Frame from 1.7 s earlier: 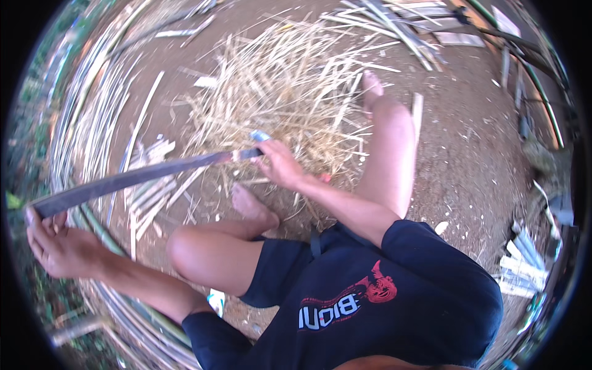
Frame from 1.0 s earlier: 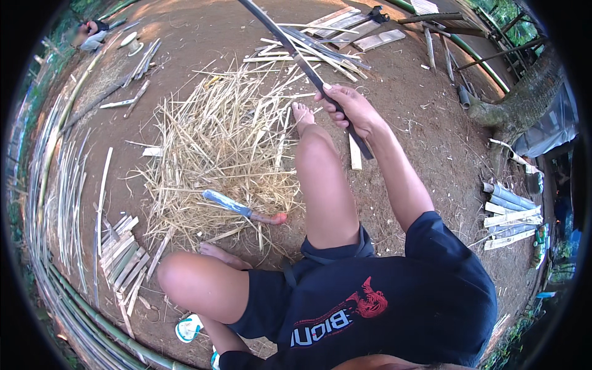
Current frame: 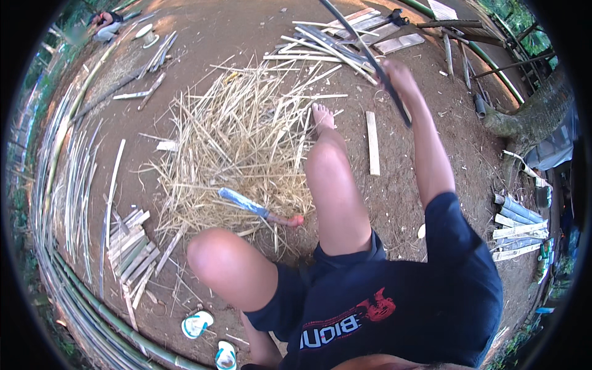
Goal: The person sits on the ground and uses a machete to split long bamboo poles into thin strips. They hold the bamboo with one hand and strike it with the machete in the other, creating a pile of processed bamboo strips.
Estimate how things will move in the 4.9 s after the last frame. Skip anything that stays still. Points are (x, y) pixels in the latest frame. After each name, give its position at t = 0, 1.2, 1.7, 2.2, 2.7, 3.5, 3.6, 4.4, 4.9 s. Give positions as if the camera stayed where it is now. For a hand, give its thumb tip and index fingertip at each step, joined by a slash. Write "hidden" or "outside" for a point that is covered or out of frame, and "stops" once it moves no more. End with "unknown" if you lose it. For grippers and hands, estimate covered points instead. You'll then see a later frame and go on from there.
left hand: (239, 267)/(243, 267) (248, 275)/(255, 272) (242, 279)/(248, 272) (232, 284)/(238, 275) (223, 253)/(233, 241) (226, 244)/(238, 238) (226, 245)/(239, 238) (223, 256)/(229, 247) (221, 260)/(229, 251)
right hand: (384, 64)/(378, 68) (303, 118)/(304, 118) (304, 137)/(308, 131) (316, 154)/(313, 144) (321, 145)/(317, 139) (322, 144)/(318, 139) (324, 144)/(320, 138) (337, 143)/(327, 136) (329, 148)/(324, 139)

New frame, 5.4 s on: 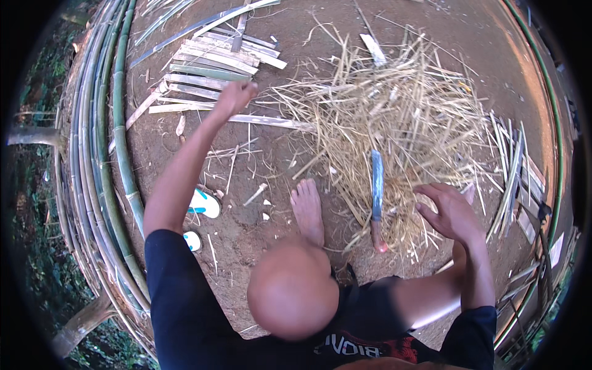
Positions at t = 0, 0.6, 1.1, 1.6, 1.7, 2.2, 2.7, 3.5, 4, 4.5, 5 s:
bamboo strip with pale inner face and dark skin: (236, 13) (236, 13) (253, 11) (264, 19) (272, 24) (395, 62) (421, 150) (383, 180) (398, 174) (451, 146) (411, 204)
machete with reddish handle: (377, 199) (377, 199) (377, 199) (377, 199) (377, 199) (377, 199) (377, 199) (377, 199) (369, 188) (385, 203) (377, 240)
left hand: (255, 87)/(252, 93) (225, 35)/(219, 31) (224, 29)/(219, 24) (232, 34)/(229, 46) (242, 40)/(241, 50) (329, 71)/(316, 74) (350, 148)/(343, 126) (291, 200)/(281, 180) (250, 142)/(258, 131) unknown
right hand: (423, 205)/(422, 191) (399, 145)/(400, 140) (397, 160)/(398, 157) (408, 166)/(408, 161) (409, 180)/(409, 173) (423, 227)/(421, 211) (418, 247)/(417, 231) (378, 203)/(377, 195) (364, 213)/(373, 208) (384, 220)/(381, 234) (374, 253)/(368, 261)

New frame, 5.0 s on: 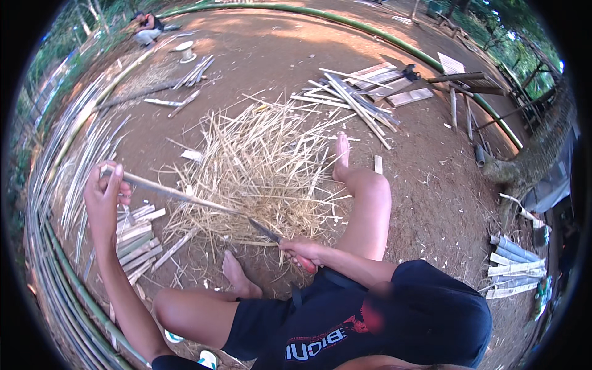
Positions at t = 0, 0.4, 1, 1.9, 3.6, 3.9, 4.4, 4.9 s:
bamboo strip with pale inner face and dark skin: (178, 194) (175, 191) (180, 212) (193, 240) (201, 247) (194, 242) (177, 235) (164, 226)
machete with reddish handle: (273, 237) (266, 216) (224, 219) (186, 268) (218, 231) (224, 225) (214, 231) (213, 233)
left hand: (118, 167)/(117, 163) (106, 178)/(106, 168) (136, 222)/(126, 209) (157, 279)/(149, 274) (167, 292)/(158, 284) (149, 285)/(141, 277) (112, 268)/(109, 259) (94, 240)/(95, 234)
right hand: (280, 245)/(286, 253) (278, 244)/(283, 245) (250, 260)/(251, 248) (245, 276)/(242, 270) (254, 241)/(253, 241) (253, 235)/(253, 235) (249, 243)/(246, 240) (249, 246)/(248, 242)

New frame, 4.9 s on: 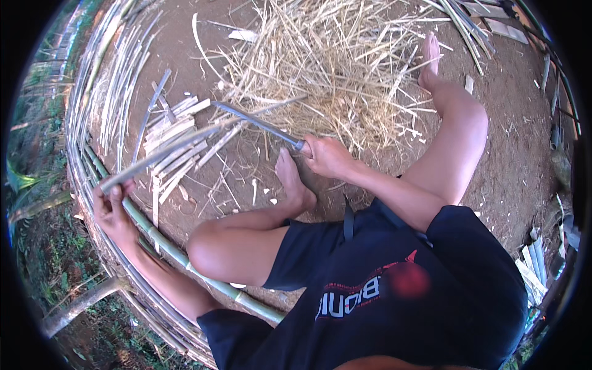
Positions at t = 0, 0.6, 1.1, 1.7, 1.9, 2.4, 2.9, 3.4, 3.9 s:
bamboo strip with pale inner face and dark skin: (202, 135) (201, 112) (198, 111) (207, 106) (202, 107) (204, 110) (201, 104) (194, 116) (200, 114)
machete with reddish handle: (268, 129) (321, 107) (298, 113) (337, 109) (318, 121) (283, 114) (312, 112) (322, 110) (271, 113)
left hand: (112, 185)/(113, 175) (107, 149)/(108, 140) (101, 138)/(104, 132) (98, 127)/(102, 123) (96, 129)/(101, 128) (97, 132)/(101, 129) (95, 136)/(100, 135) (97, 145)/(98, 127) (116, 135)/(112, 120)
right hand: (313, 149)/(312, 143) (334, 130)/(334, 127) (326, 136)/(329, 132) (349, 125)/(352, 125) (324, 139)/(325, 137) (317, 142)/(313, 138) (330, 139)/(330, 136) (331, 137)/(335, 135) (298, 153)/(305, 147)

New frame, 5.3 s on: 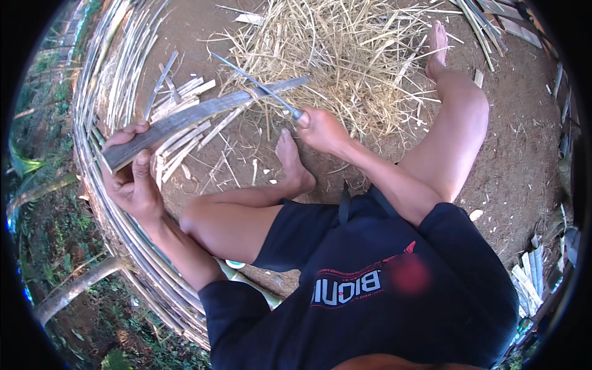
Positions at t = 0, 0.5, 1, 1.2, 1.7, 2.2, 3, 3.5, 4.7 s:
bamboo strip with pale inner face and dark skin: (215, 106) (211, 97) (199, 99) (211, 100) (215, 96) (214, 106) (208, 96) (210, 92) (182, 98)
machete with reddish handle: (268, 92) (254, 103) (237, 99) (202, 113) (241, 85) (216, 108) (210, 106) (257, 90) (297, 106)
left hand: (143, 154)/(130, 133) (129, 140)/(122, 125) (122, 120)/(118, 125) (133, 122)/(125, 128) (134, 119)/(120, 125) (132, 127)/(111, 136) (121, 120)/(115, 129) (122, 116)/(118, 125) (89, 110)/(91, 117)
right hand: (301, 132)/(298, 128) (297, 140)/(296, 134) (281, 142)/(288, 138) (269, 143)/(275, 136) (286, 120)/(286, 117) (274, 128)/(272, 127) (281, 121)/(277, 116) (293, 116)/(291, 112) (311, 126)/(311, 123)

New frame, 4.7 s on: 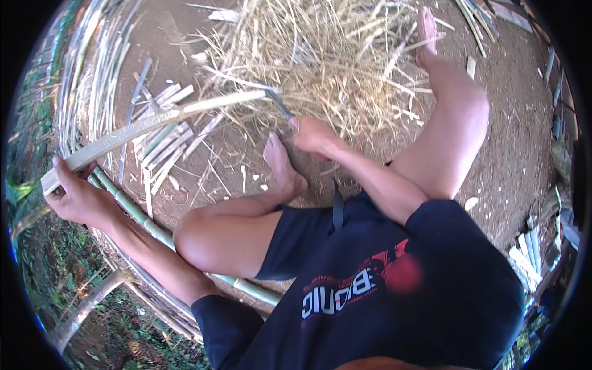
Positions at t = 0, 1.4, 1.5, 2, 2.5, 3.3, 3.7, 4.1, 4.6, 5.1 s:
bamboo strip with pale inner face and dark skin: (155, 121) (168, 143) (162, 139) (170, 139) (176, 155) (229, 208) (228, 208) (224, 198) (220, 193) (212, 177)
machete with reddish handle: (282, 108) (314, 109) (302, 112) (226, 134) (185, 169) (240, 147) (237, 150) (236, 154) (243, 139) (246, 129)
left hand: (60, 155)/(64, 160) (76, 184)/(81, 177) (78, 181)/(79, 172) (90, 184)/(87, 180) (106, 212)/(90, 201) (209, 282)/(173, 275) (209, 297)/(170, 289) (195, 282)/(163, 273) (182, 276)/(152, 267) (159, 268)/(133, 254)
right hand: (299, 130)/(298, 125) (322, 135)/(324, 133) (307, 137)/(311, 135) (277, 161)/(277, 160) (264, 181)/(268, 174) (295, 174)/(296, 171) (297, 184)/(297, 179) (294, 178)/(293, 174) (296, 162)/(293, 157) (297, 151)/(297, 150)

